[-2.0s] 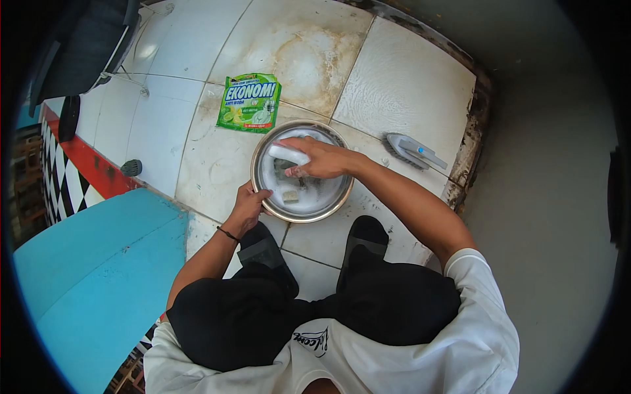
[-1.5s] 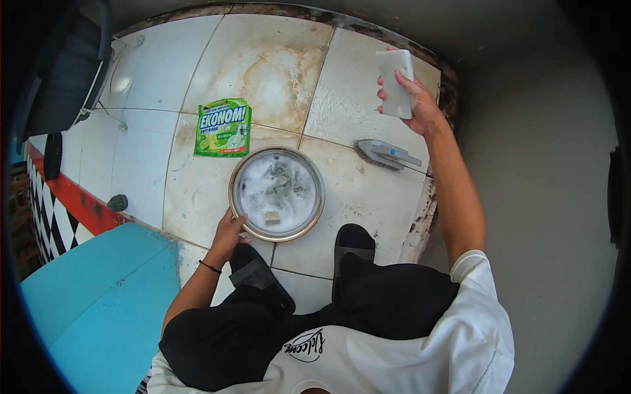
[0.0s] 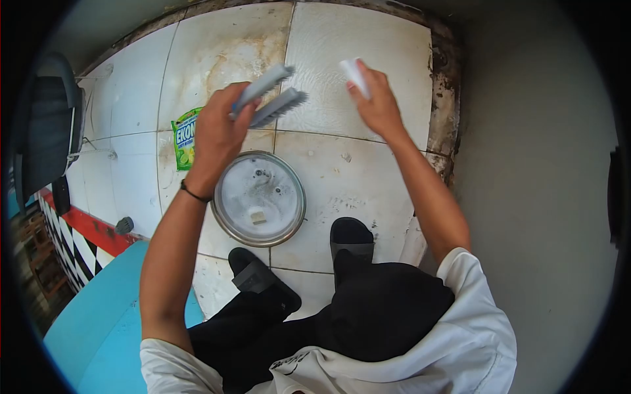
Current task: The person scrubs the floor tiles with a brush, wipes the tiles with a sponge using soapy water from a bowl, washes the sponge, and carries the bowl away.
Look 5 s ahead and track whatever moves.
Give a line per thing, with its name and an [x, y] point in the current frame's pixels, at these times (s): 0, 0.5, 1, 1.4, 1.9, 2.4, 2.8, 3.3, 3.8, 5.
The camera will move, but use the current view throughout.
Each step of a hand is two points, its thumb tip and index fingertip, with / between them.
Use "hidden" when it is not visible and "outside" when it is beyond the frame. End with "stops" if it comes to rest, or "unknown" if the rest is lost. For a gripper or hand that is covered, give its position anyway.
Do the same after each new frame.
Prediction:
white rectangular sponge: [355, 78] [295, 127] [433, 126] [301, 110] [323, 89] [439, 102] [358, 103] [248, 193] [243, 190] [247, 195]
grey scrub brush with handle: [268, 97] [154, 207] [160, 200] [156, 212] [161, 216] [169, 199] [149, 221] [159, 229] [160, 222] [170, 220]
left hand: [252, 102]/[248, 88] [144, 214]/[140, 204] [148, 208]/[147, 198] [145, 223]/[144, 212] [150, 224]/[148, 214] [159, 212]/[157, 201] [142, 233]/[139, 221] [152, 230]/[149, 218] [154, 224]/[151, 213] [163, 224]/[160, 212]
right hand: [349, 84]/[359, 63] [302, 141]/[292, 123] [425, 135]/[434, 121] [303, 126]/[297, 107] [325, 105]/[317, 85] [428, 107]/[437, 95] [370, 88]/[346, 83] [262, 202]/[241, 186] [245, 195]/[227, 173] [259, 204]/[239, 190]

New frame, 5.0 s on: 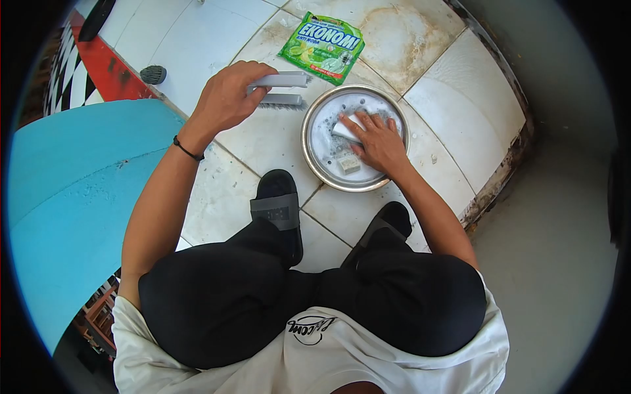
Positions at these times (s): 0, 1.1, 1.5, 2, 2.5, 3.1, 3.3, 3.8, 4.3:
white rectangular sponge: [351, 129] [362, 135] [344, 151] [368, 133] [398, 76] [487, 97] [506, 130] [500, 112] [445, 47]
grey scrub brush with handle: [278, 90] [275, 97] [280, 95] [285, 96] [289, 98] [286, 92] [282, 84] [265, 89] [237, 115]
left hand: [260, 87]/[270, 72] [260, 96]/[269, 83] [267, 94]/[275, 83] [272, 96]/[281, 83] [275, 97]/[279, 87] [280, 91]/[281, 86] [277, 86]/[277, 81] [258, 89]/[259, 85] [230, 116]/[229, 112]
right hand: [354, 145]/[348, 119] [352, 109]/[352, 133] [333, 139]/[342, 152] [368, 136]/[350, 125] [396, 89]/[392, 69] [480, 99]/[489, 91] [500, 128]/[510, 126] [490, 115]/[505, 110] [439, 57]/[440, 42]

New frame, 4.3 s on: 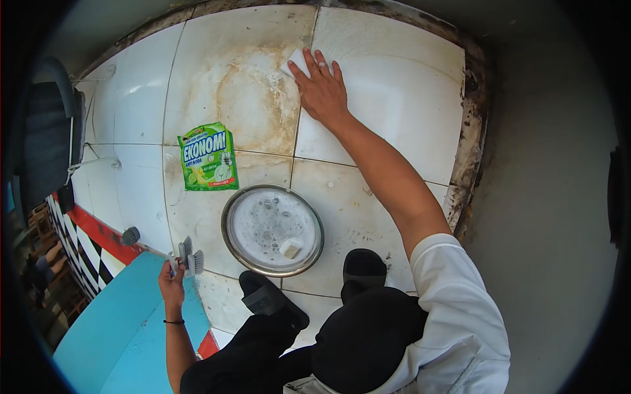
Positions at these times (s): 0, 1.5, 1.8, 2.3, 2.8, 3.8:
white rectangular sponge: [299, 64] [254, 236] [250, 237] [244, 237] [245, 264] [262, 234]
grey scrub brush with handle: [186, 260] [178, 262] [177, 270] [180, 253] stops
left hand: [181, 265]/[180, 261] [173, 270]/[170, 263] [173, 277]/[169, 269] [173, 259]/[171, 250] stops
right hand: [300, 81]/[291, 63] [269, 245]/[240, 231] [283, 230]/[253, 222] [258, 253]/[230, 231] [222, 256]/[240, 254] [258, 247]/[247, 222]

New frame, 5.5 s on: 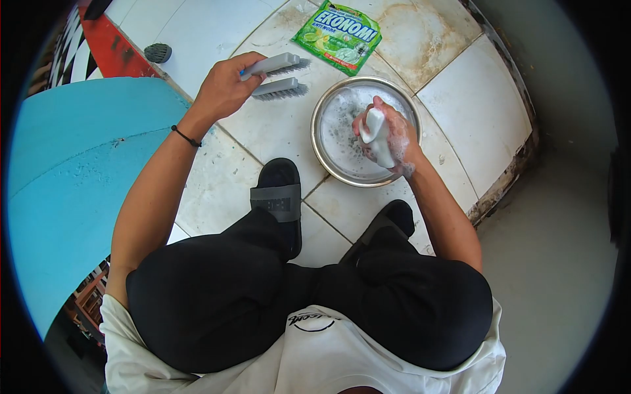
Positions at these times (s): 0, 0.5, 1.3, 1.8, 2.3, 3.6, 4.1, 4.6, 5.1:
white rectangular sponge: [377, 134] [370, 138] [352, 126] [444, 113] [473, 118] [521, 162] [470, 40] [521, 89] [538, 134]
grey scrub brush with handle: [275, 77] [278, 78] [287, 72] [291, 76] [291, 71] [273, 72] [261, 83] [270, 76] [272, 75]
left hand: [262, 75]/[266, 66] [264, 77]/[267, 67] [275, 73]/[278, 63] [281, 76]/[282, 67] [284, 73]/[284, 68] [266, 72]/[268, 67] [250, 83]/[251, 77] [263, 79]/[264, 74] [263, 75]/[263, 71]
right hand: [378, 94]/[364, 124] [359, 107]/[361, 129] [345, 146]/[358, 121] [437, 122]/[453, 104] [467, 124]/[477, 114] [514, 158]/[522, 157] [469, 51]/[468, 37] [516, 91]/[523, 88] [532, 136]/[540, 132]

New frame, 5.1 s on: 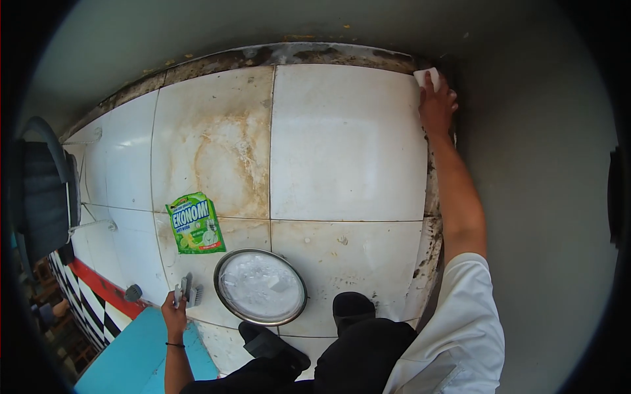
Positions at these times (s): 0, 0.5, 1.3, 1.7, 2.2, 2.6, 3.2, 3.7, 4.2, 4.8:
white rectangular sponge: [427, 79] [299, 35] [242, 287] [237, 291] [229, 296] [247, 292] [245, 280] hidden hidden hidden
grey scrub brush with handle: [187, 292] [183, 311] [193, 294] [199, 294] stops
left hand: [183, 298]/[181, 294] [180, 320]/[177, 314] [186, 297]/[185, 288] [190, 299]/[191, 291] [196, 301]/[193, 295] stops
right hand: [422, 90]/[426, 74] [301, 46]/[298, 33] [255, 294]/[235, 280] [265, 283]/[239, 274] [237, 306]/[215, 287] [223, 281]/[236, 286] [233, 293]/[253, 284] [261, 303]/[240, 284] [284, 289]/[288, 288] [286, 291]/[283, 291]

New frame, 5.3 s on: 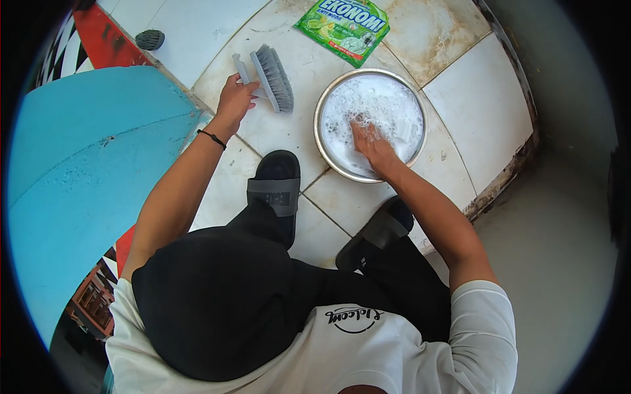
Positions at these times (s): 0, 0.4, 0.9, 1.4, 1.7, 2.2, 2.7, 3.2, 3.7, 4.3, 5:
white rectangular sponge: hidden hidden [371, 141] [382, 128] [386, 128] [375, 125] [375, 127] [365, 135] [366, 129] [364, 141] [367, 124]
left hand: [260, 81]/[246, 76] [259, 83]/[245, 77] [259, 83]/[246, 77] [261, 86]/[245, 78] [262, 90]/[239, 80] [253, 93]/[225, 80] [286, 86]/[267, 52] [334, 109]/[331, 90] [356, 112]/[349, 114] [365, 133]/[360, 127] [340, 105]/[324, 75]
right hand: [368, 135]/[353, 123] [362, 138]/[352, 117] [357, 132]/[356, 111] [397, 93]/[366, 110] [400, 90]/[380, 124] [390, 93]/[363, 116] [388, 102]/[357, 108] [377, 114]/[364, 115] [376, 117]/[379, 112] [379, 127]/[377, 124] [405, 117]/[410, 107]

